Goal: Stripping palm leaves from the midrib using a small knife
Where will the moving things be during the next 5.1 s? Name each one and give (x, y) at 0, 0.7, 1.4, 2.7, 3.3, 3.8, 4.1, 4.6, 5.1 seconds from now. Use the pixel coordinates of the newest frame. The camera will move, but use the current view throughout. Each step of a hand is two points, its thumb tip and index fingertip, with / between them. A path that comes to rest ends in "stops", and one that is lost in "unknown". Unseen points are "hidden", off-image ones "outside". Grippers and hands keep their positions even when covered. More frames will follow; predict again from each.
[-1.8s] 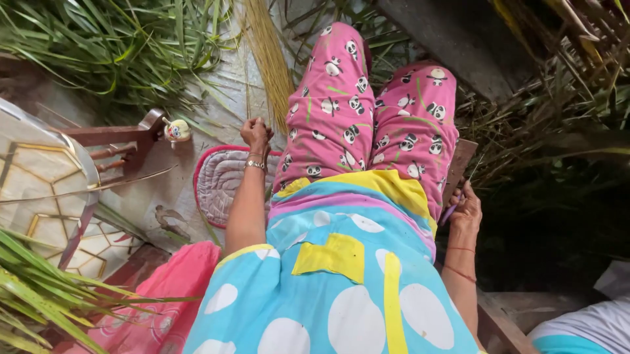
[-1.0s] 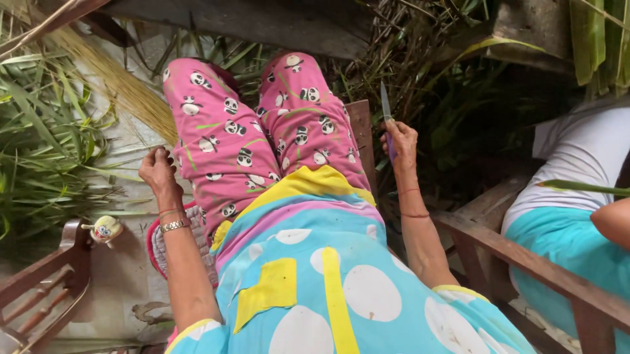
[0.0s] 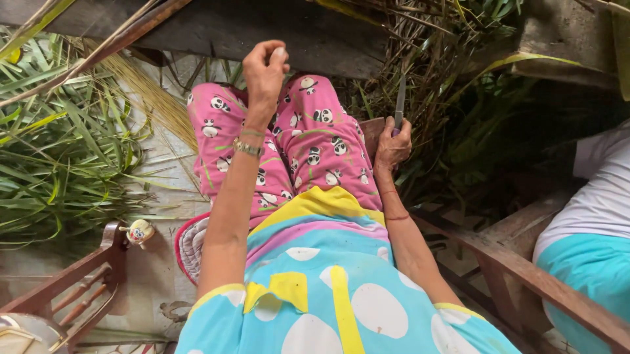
small knife with purple handle: (400, 105) (394, 104) (394, 99) (397, 110) (400, 103) (390, 119) (377, 126) (365, 133) (363, 133)
long green palm leaflet with midrib: hidden hidden hidden (317, 52) (336, 57) (436, 22) (432, 25) (438, 39) (435, 43)
left hand: (281, 49)/(285, 45) outside outside (230, 34)/outside (198, 57)/(211, 47) (243, 90)/(256, 86) (315, 91)/(320, 84) (338, 100)/(338, 101) (338, 103)/(336, 104)
right hand: (391, 117)/(399, 119) (388, 118)/(395, 119) (390, 116)/(395, 117) (392, 115)/(396, 118) (393, 115)/(399, 117) (387, 136)/(396, 128) (383, 147)/(394, 136) (370, 152)/(381, 143) (369, 153)/(379, 145)

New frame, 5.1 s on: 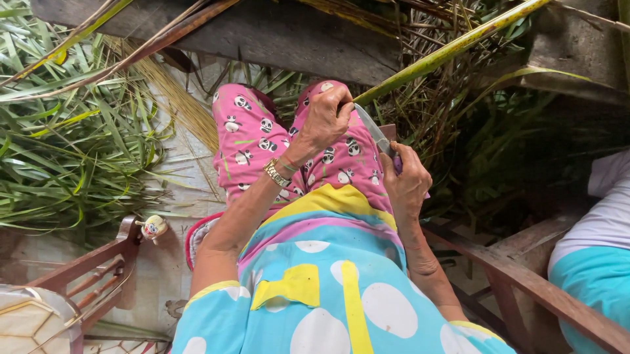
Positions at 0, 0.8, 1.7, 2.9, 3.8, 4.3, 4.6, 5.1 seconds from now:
small knife with purple handle: (376, 135) (380, 138) (380, 133) (471, 53) (526, 127) (444, 112) (458, 125) (453, 157)
long green palm leaflet with midrib: (448, 51) (447, 54) (438, 53) (430, 73) (346, 41) (487, 91) (492, 94) (469, 75)
left hand: (353, 105)/(351, 105) (354, 109)/(352, 109) (351, 106)/(348, 107) (308, 138)/(306, 139) (249, 119)/(252, 119) (400, 141)/(400, 135) (412, 141)/(413, 140) (433, 138)/(434, 140)
right hand: (381, 154)/(391, 147) (383, 156)/(394, 149) (381, 150)/(393, 142) (467, 80)/(476, 77) (519, 143)/(518, 144) (407, 135)/(401, 136) (416, 136)/(415, 141) (437, 152)/(439, 155)

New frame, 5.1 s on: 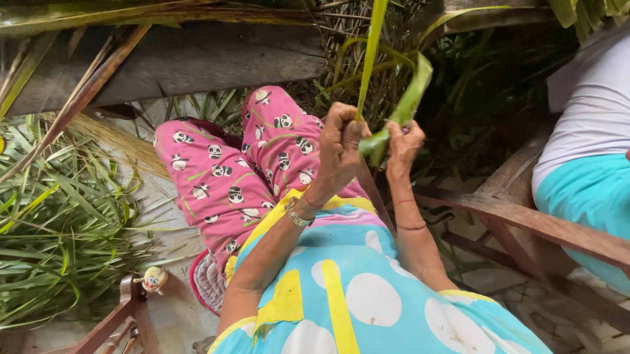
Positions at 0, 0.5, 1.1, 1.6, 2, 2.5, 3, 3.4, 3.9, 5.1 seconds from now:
small knife with purple handle: (406, 123) (430, 99) (340, 128) (327, 120) (328, 112) (343, 114) (355, 108) (364, 100) (388, 93) (491, 90)
long green palm leaflet with midrib: (372, 49) (367, 58) (370, 69) (357, 67) (351, 66) (356, 71) (358, 83) (359, 93) (361, 104) (322, 111)
left hand: (361, 120)/(365, 122) (342, 117)/(343, 116) (336, 130)/(339, 127) (325, 130)/(328, 126) (326, 132)/(328, 131) (326, 143)/(327, 141) (315, 166)/(316, 163) (296, 181)/(298, 179) (264, 195)/(267, 192) (180, 210)/(182, 208)
right hand: (389, 123)/(392, 125) (425, 117)/(428, 114) (344, 143)/(342, 122) (335, 143)/(334, 125) (334, 133)/(336, 119) (344, 117)/(344, 106) (354, 105)/(352, 96) (363, 97)/(362, 90) (387, 87)/(385, 80) (492, 81)/(491, 76)

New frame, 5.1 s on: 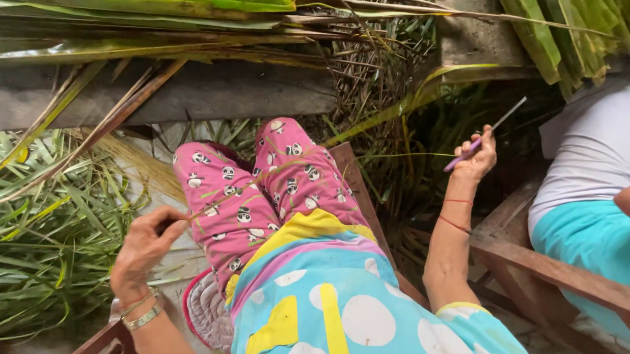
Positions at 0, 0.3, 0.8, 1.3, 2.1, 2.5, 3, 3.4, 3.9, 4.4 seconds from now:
small knife with purple handle: (485, 135) (452, 126) (423, 134) (354, 152) (362, 140) (364, 143) (373, 133) (386, 127) (378, 131) (388, 129)
long green palm leaflet with midrib: (330, 143) (333, 80) (411, 63) (460, 66) (413, 81) (408, 87) (404, 90) (405, 100) (396, 104) (399, 114)
left hand: (190, 225)/(193, 223) (212, 195)/(211, 189) (312, 155)/(313, 151) (355, 152)/(355, 154) (357, 151)/(359, 150) (355, 155)/(356, 153) (355, 160)/(355, 159) (348, 174)/(349, 172) (337, 182)/(338, 182) (324, 197)/(326, 197)
right hand: (486, 127)/(485, 122) (453, 130)/(465, 129) (428, 151)/(437, 137) (363, 169)/(362, 152) (360, 156)/(362, 141) (361, 153)/(362, 140) (370, 145)/(367, 134) (384, 134)/(379, 126) (377, 136)/(371, 130) (390, 130)/(383, 126)

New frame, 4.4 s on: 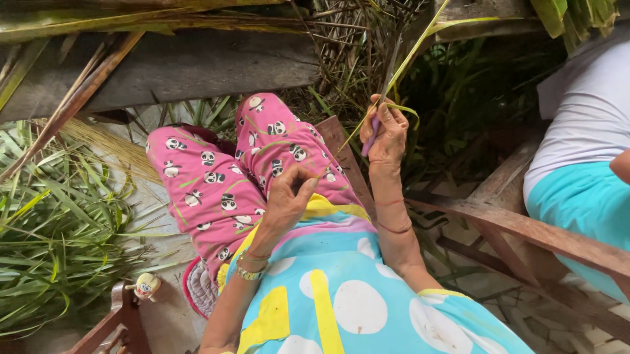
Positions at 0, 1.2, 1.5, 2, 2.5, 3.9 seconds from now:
small knife with purple handle: (380, 101) (373, 106) (386, 102) (396, 101) (390, 99) (428, 102)
long green palm leaflet with midrib: (391, 84) (381, 94) (385, 101) (373, 121) (354, 131) (154, 148)
left hand: (314, 179)/(316, 179) (304, 183)/(307, 185) (287, 195)/(291, 197) (254, 212)/(259, 215) (238, 224)/(244, 225) (251, 121)/(241, 123)
right hand: (382, 102)/(374, 98) (372, 108)/(366, 104) (384, 104)/(378, 100) (397, 102)/(389, 99) (391, 102)/(384, 100) (411, 123)/(438, 107)

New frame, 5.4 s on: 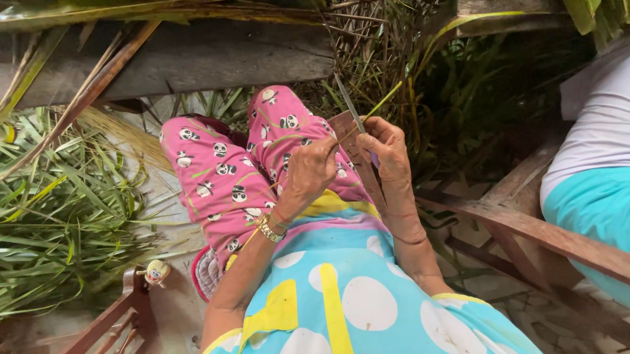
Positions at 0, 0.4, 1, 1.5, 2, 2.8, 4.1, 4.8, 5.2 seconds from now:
small knife with purple handle: (354, 115) (360, 112) (402, 98) (356, 120) (381, 116) (378, 136) (359, 120) (360, 115) (366, 117)
long green palm leaflet with midrib: (290, 187) (277, 190) (277, 206) (285, 201) (288, 201) (286, 200) (305, 182) (301, 183) (304, 191)
left hand: (333, 149)/(335, 154) (331, 155)/(332, 161) (335, 142)/(337, 140) (345, 142)/(347, 140) (344, 153)/(346, 155) (345, 139)/(346, 141) (346, 142)/(352, 149) (338, 140)/(343, 146) (343, 144)/(348, 148)
right hand: (355, 137)/(356, 124) (358, 132)/(357, 120) (400, 122)/(406, 110) (357, 132)/(356, 119) (376, 115)/(372, 106) (374, 128)/(374, 114) (357, 141)/(357, 127) (367, 130)/(366, 111) (364, 130)/(360, 117)

